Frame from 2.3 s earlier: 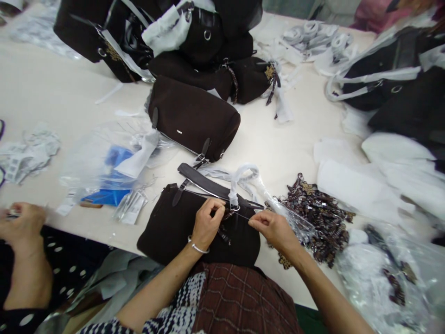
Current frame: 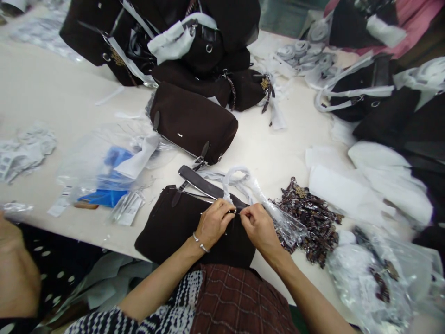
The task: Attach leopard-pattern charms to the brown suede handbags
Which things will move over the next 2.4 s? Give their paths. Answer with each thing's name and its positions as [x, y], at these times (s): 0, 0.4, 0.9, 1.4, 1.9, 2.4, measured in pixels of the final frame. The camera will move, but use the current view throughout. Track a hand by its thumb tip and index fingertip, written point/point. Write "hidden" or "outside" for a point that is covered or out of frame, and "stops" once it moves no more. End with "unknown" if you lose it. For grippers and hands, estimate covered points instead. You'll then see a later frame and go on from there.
left hand: [233, 214]/[237, 211] [226, 212]/[226, 217] [225, 210]/[226, 215] [226, 207]/[227, 213] [228, 208]/[227, 212] [235, 211]/[230, 213]
right hand: [244, 214]/[242, 216] [235, 206]/[235, 203] [232, 196]/[234, 203] [233, 198]/[233, 204] [233, 207]/[232, 206] [238, 207]/[237, 202]

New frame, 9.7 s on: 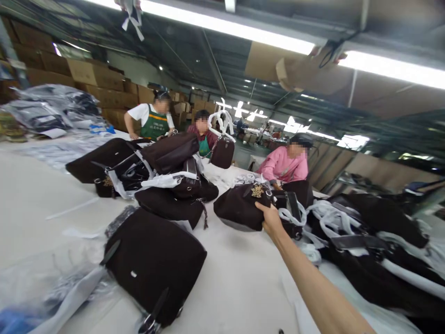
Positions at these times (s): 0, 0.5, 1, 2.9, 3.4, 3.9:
brown suede handbag with leopard charm: [243, 206] outside outside [379, 236] [374, 296] [374, 296]
right hand: [256, 203]/[259, 198] outside unknown

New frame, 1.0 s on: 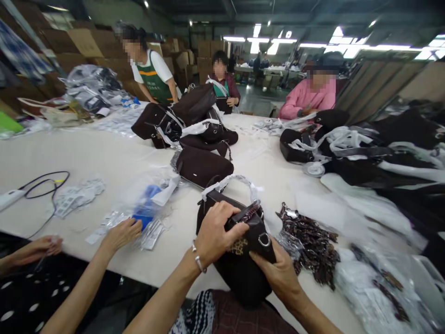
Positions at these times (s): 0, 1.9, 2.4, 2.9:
brown suede handbag with leopard charm: [238, 252] [357, 125] [343, 165] [343, 165]
right hand: [252, 252]/[251, 236] [419, 106]/[433, 101] unknown

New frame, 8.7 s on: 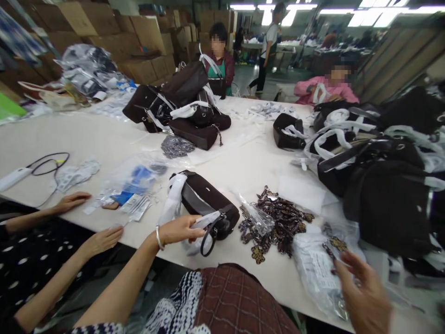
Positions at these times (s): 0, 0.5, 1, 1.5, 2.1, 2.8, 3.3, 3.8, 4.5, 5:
dark brown suede handbag: [207, 204] [208, 207] [209, 201] [206, 196] [207, 203] [202, 191] [197, 194] [179, 206] [179, 211] [177, 211]
leopard-pattern charm with braided cord: [258, 254] [258, 254] [258, 254] [258, 254] [258, 254] [258, 254] [258, 254] [259, 252] [257, 250] [247, 244]
left hand: [206, 233]/[205, 232] [227, 179]/[234, 173] [183, 238]/[190, 235] [217, 124]/[221, 130] [209, 172]/[209, 173] [223, 178]/[228, 173] [215, 195]/[213, 189] [205, 205]/[211, 195] [204, 211]/[209, 202] [203, 209]/[206, 209]
right hand: [338, 264]/[346, 249] [215, 213]/[225, 196] [228, 194]/[225, 193] [231, 192]/[227, 197] [249, 192]/[247, 192] [219, 212]/[226, 208] [242, 208]/[240, 209] [266, 242]/[271, 240] [279, 239]/[281, 239] [267, 226]/[258, 224]

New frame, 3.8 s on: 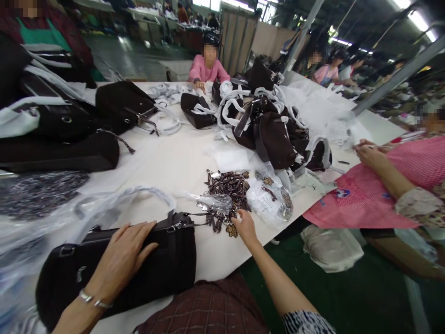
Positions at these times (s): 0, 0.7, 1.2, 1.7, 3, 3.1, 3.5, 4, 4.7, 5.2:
dark brown suede handbag: [118, 269] [122, 276] [118, 282] [133, 274] stops
leopard-pattern charm with braided cord: [232, 228] [232, 229] [225, 238] [210, 247] [212, 267] [213, 269] [219, 261] [225, 259] [215, 275] [211, 265]
left hand: [157, 242]/[157, 224] [160, 251]/[159, 235] [156, 254]/[160, 249] [174, 277]/[175, 248] [210, 259]/[209, 266] [209, 258]/[208, 264] [211, 254]/[212, 263] [213, 268]/[219, 259] [200, 267]/[199, 274] [195, 277]/[194, 284]
right hand: [233, 219]/[235, 213] [241, 210]/[242, 208] [233, 214]/[224, 217] [200, 274]/[194, 280] [216, 250]/[219, 256] [215, 250]/[219, 255] [212, 246]/[215, 251] [216, 262]/[223, 262] [210, 279]/[206, 273] [195, 269]/[202, 276]

